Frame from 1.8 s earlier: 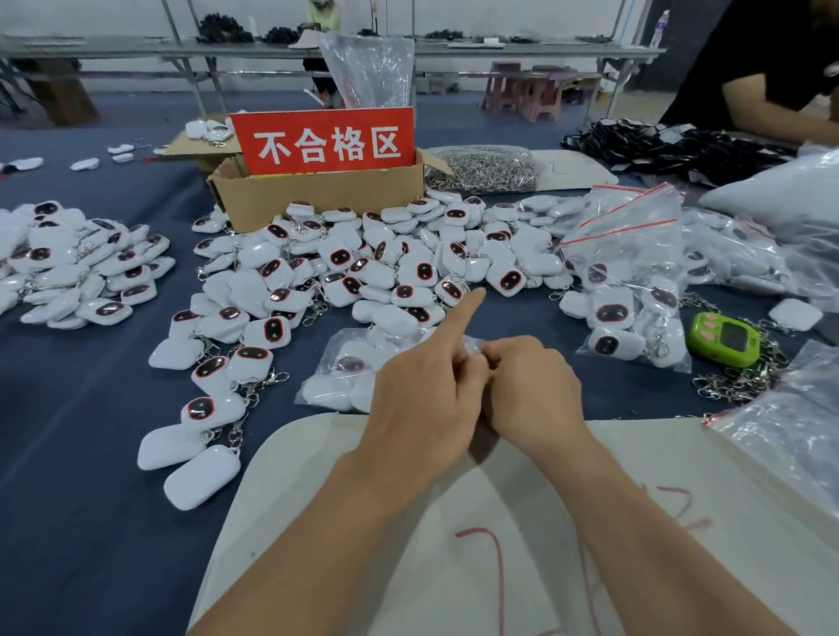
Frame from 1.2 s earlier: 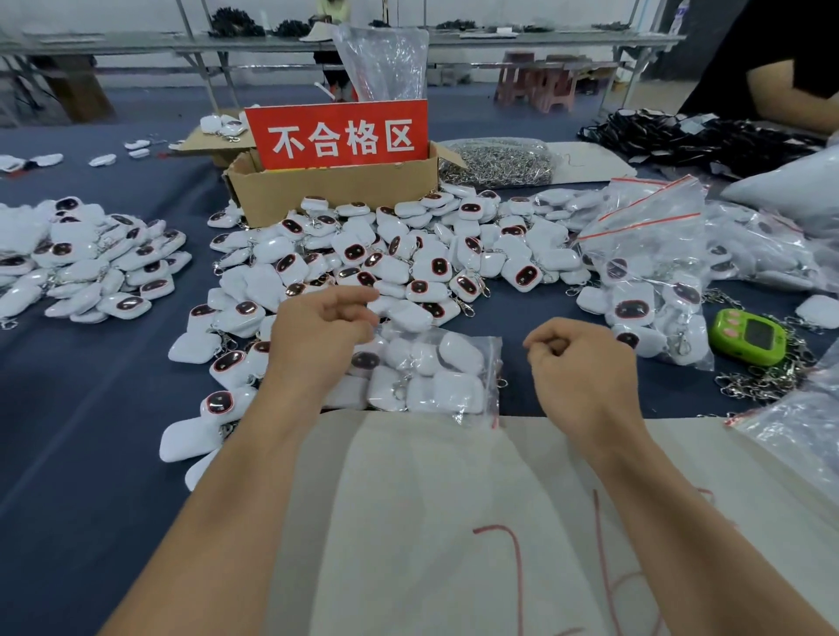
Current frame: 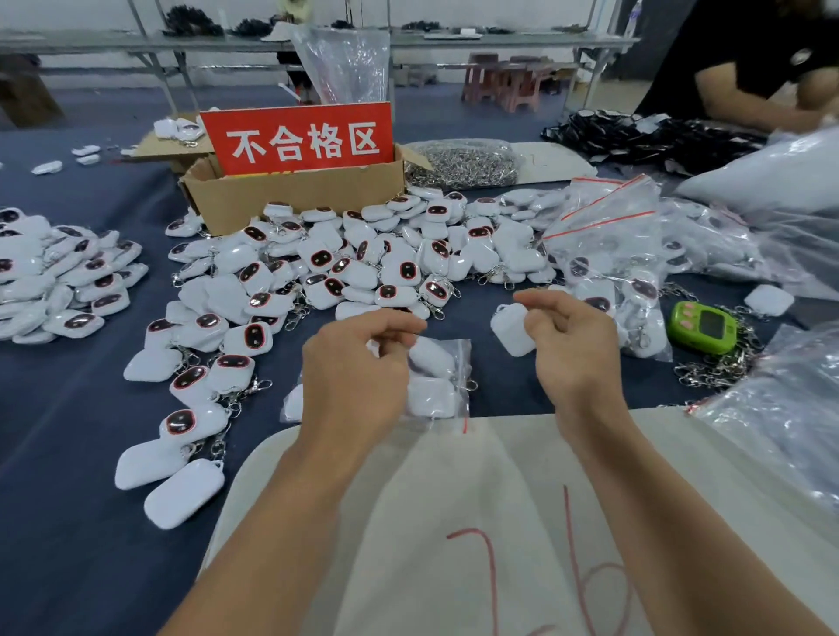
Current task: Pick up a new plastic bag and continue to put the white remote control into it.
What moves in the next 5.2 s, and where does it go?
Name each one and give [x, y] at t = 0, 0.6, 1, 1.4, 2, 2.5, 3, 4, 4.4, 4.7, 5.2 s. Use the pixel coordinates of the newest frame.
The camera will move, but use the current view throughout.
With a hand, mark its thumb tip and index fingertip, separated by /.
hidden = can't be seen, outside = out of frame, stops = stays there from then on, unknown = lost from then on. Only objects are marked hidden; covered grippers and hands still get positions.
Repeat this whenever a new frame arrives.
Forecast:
clear zip bag of white remotes: [413, 380] [413, 380] [413, 380] [413, 380] [413, 380] [413, 380] [413, 380] [353, 377] [342, 379] [357, 383] [357, 383]
white keychain remote: [514, 329] [453, 321] [471, 329] [471, 336] [460, 331] [470, 326] [456, 317] [501, 324] hidden hidden hidden
left hand: [385, 346]/[425, 327] [450, 335]/[440, 292] [443, 359]/[461, 311] [464, 337]/[474, 318] [454, 323]/[456, 311] [460, 325]/[463, 316] [441, 325]/[423, 279] [476, 358]/[456, 343] [448, 346]/[456, 270] [391, 312]/[407, 268] [323, 309]/[333, 297]
right hand: [538, 317]/[516, 298] [481, 341]/[469, 320] [470, 331]/[465, 315] [472, 334]/[461, 323] [458, 348]/[450, 318] [478, 329]/[467, 312] [467, 347]/[468, 320] [528, 312]/[535, 351] [459, 351]/[440, 371] [507, 341]/[488, 329] [453, 315]/[422, 279]

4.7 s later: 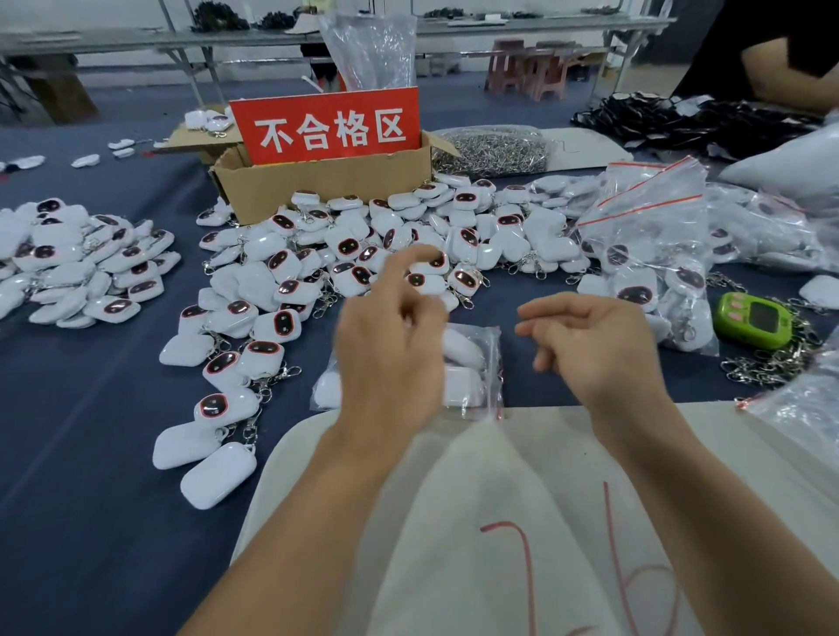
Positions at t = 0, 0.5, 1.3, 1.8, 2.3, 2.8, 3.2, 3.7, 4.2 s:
white keychain remote: [465, 279] [464, 280] [547, 328] [532, 325] [515, 315] [502, 321] [489, 318] [506, 315] [512, 320]
left hand: [424, 298]/[442, 252] [354, 294]/[365, 282] [347, 302]/[363, 286] [506, 322]/[513, 286] [503, 330]/[509, 338] [490, 324]/[502, 305] [477, 311]/[496, 298] [486, 294]/[500, 304] [491, 331]/[492, 297]
right hand: [542, 330]/[522, 317] [483, 304]/[451, 267] [549, 339]/[559, 322] [512, 343]/[513, 330] [503, 328]/[495, 317] [499, 330]/[488, 324] [484, 342]/[481, 316] [502, 336]/[494, 326] [523, 326]/[518, 309]

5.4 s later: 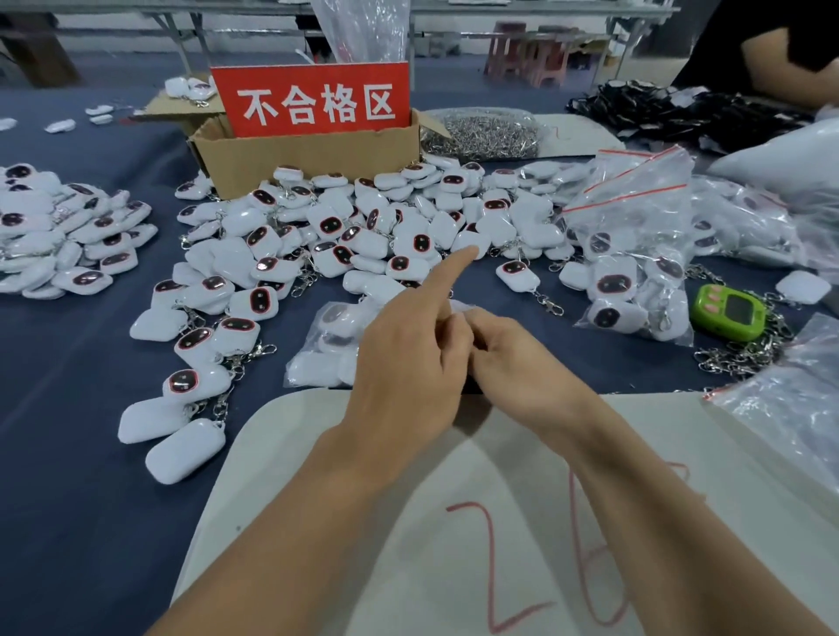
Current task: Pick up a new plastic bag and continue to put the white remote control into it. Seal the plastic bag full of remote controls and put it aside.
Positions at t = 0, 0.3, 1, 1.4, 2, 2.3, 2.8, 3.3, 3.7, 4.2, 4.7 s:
clear zip bag of white remotes: [361, 344] [382, 331] [430, 250] [434, 257] [426, 276] [444, 279] [456, 295] [451, 299] [448, 302] [437, 302] [438, 297]
left hand: [448, 311]/[465, 241] [442, 295]/[476, 252] [442, 282]/[435, 192] [425, 247]/[429, 215] [388, 242]/[396, 244] [405, 240]/[414, 248] [441, 257]/[439, 252] [451, 260]/[444, 251] [454, 273]/[453, 270] [410, 262]/[419, 264] [404, 256]/[409, 257]
right hand: [453, 344]/[424, 355] [498, 303]/[490, 277] [479, 207]/[468, 213] [485, 265]/[478, 236] [486, 259]/[477, 268] [499, 260]/[504, 274] [485, 265]/[482, 263] [467, 264]/[468, 269] [449, 269]/[453, 270] [468, 266]/[474, 278] [473, 260]/[476, 274]

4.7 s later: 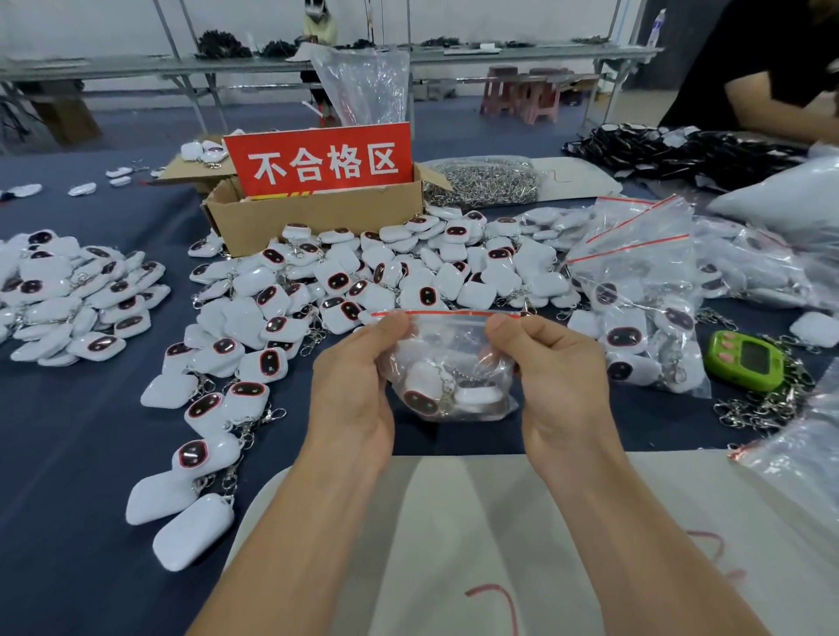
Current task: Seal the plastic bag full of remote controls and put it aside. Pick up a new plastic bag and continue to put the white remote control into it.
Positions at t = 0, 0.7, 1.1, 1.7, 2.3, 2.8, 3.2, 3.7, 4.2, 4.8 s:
clear zip bag of white remotes: [448, 366] [475, 347] [649, 347] [671, 317] [655, 328] stops
clear zip bag with red strip: hidden hidden hidden outside [519, 331] [469, 357] [430, 345] [407, 337] [392, 324] [387, 396]
left hand: [412, 321]/[417, 322] [470, 285]/[474, 297] [631, 288]/[600, 245] [702, 336]/[667, 268] [489, 358]/[490, 298] [418, 351]/[436, 345] [363, 330]/[365, 328] [474, 399]/[456, 396] [434, 366]/[414, 375] [498, 453]/[500, 318]
right hand: [481, 323]/[485, 340] [494, 301]/[495, 297] [689, 267]/[671, 284] [761, 454]/[782, 432] [527, 321]/[492, 293] [477, 356]/[469, 346] [470, 353]/[501, 389] [466, 393]/[451, 400] [472, 355]/[457, 355] [476, 379]/[451, 380]

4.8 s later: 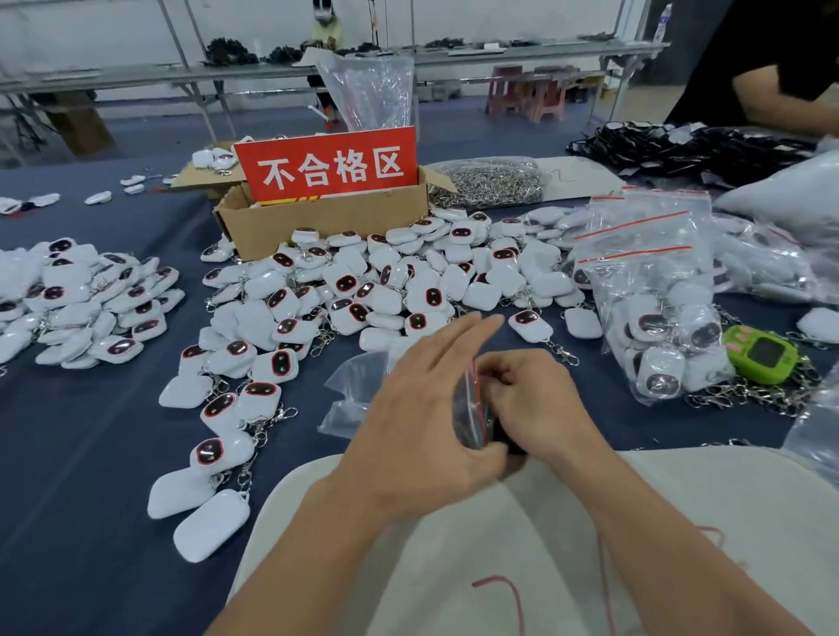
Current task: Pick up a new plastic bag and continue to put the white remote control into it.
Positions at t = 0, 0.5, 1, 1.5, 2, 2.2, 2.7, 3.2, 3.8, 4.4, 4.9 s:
clear zip bag with red strip: [393, 393] [356, 370] [352, 393] [352, 393] [352, 393] [352, 393] [352, 393] [352, 393] [352, 393] [352, 393] [423, 360]
white keychain remote: [530, 325] [525, 322] [511, 357] [492, 404] [508, 366] [504, 366] [504, 355] [515, 361] [501, 354] [498, 359] [478, 362]
left hand: [502, 449]/[503, 318] [446, 415]/[440, 316] [504, 399]/[529, 363] [484, 354]/[508, 335] [504, 369]/[516, 329] [493, 357]/[507, 332] [493, 356]/[493, 322] [491, 375]/[503, 356] [512, 356]/[497, 356] [452, 331]/[452, 317] [447, 368]/[461, 320]
right hand: [481, 377]/[456, 378] [513, 362]/[510, 323] [510, 403]/[512, 387] [484, 373]/[457, 382] [509, 360]/[483, 353] [506, 395]/[479, 365] [501, 379]/[482, 356] [528, 365]/[515, 349] [516, 338]/[493, 352] [502, 356]/[498, 356] [482, 360]/[489, 374]

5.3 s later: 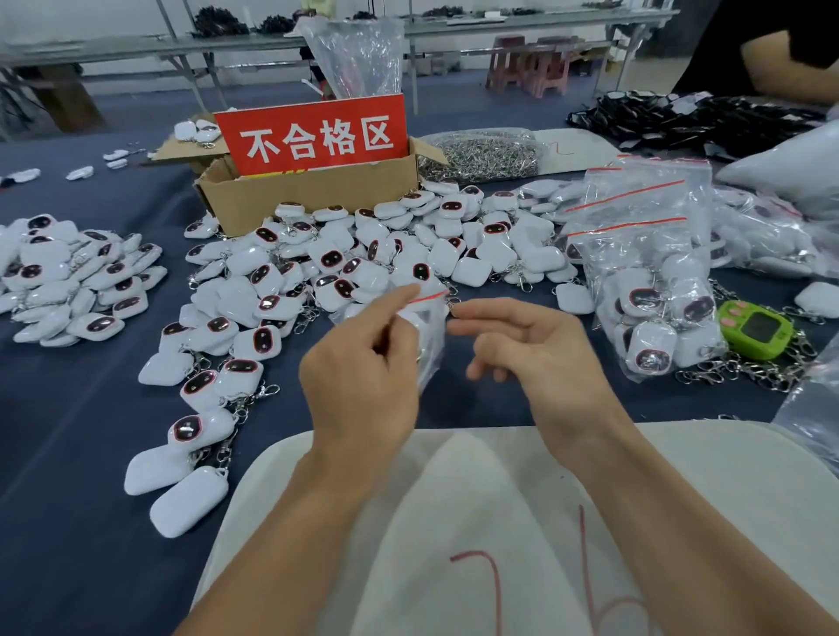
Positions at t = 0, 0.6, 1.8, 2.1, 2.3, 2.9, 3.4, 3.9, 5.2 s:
clear zip bag with red strip: [400, 330] [339, 296] [343, 349] [343, 349] [343, 349] [343, 349] [343, 349] [343, 349] [364, 347]
white keychain remote: hidden [428, 359] [477, 342] [475, 343] [467, 349] [480, 343] [492, 339] [494, 332] [486, 309]
left hand: [390, 317]/[419, 278] [367, 300]/[392, 276] [453, 337]/[470, 305] [464, 338]/[479, 313] [461, 335]/[488, 320] [470, 335]/[483, 333] [480, 350]/[482, 308] [481, 362]/[495, 298] [433, 360]/[419, 322]
right hand: [480, 351]/[454, 312] [422, 371]/[420, 339] [480, 339]/[465, 340] [480, 338]/[463, 341] [475, 343]/[455, 343] [474, 360]/[467, 338] [499, 338]/[493, 327] [504, 328]/[494, 312] [505, 314]/[481, 320]

